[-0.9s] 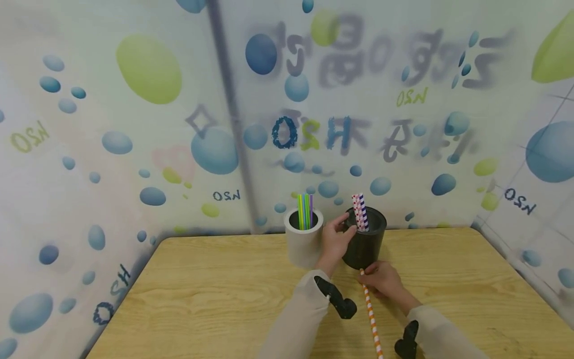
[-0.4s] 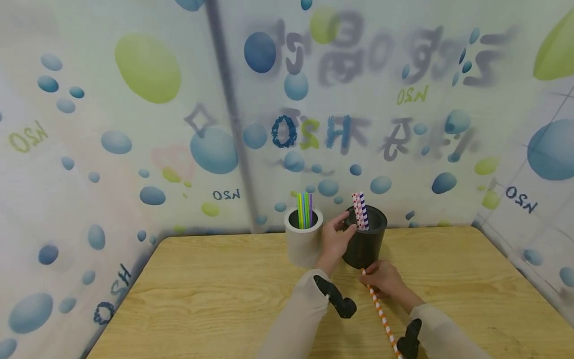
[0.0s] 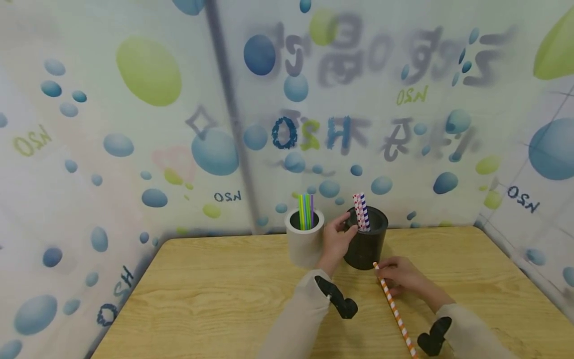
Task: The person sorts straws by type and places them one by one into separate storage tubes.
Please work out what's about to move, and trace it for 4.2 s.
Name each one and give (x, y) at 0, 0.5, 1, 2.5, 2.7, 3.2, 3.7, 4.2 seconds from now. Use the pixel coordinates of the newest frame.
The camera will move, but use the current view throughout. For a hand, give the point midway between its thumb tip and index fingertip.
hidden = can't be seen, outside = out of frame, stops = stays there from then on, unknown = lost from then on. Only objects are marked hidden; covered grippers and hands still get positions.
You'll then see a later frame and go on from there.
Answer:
orange and white striped straw: (396, 311) (405, 264) (391, 203) (375, 209) (374, 211) (373, 213) (368, 213) (368, 213)
right hand: (372, 270) (392, 222) (388, 165) (369, 190) (368, 195) (368, 198) (367, 199) (378, 209)

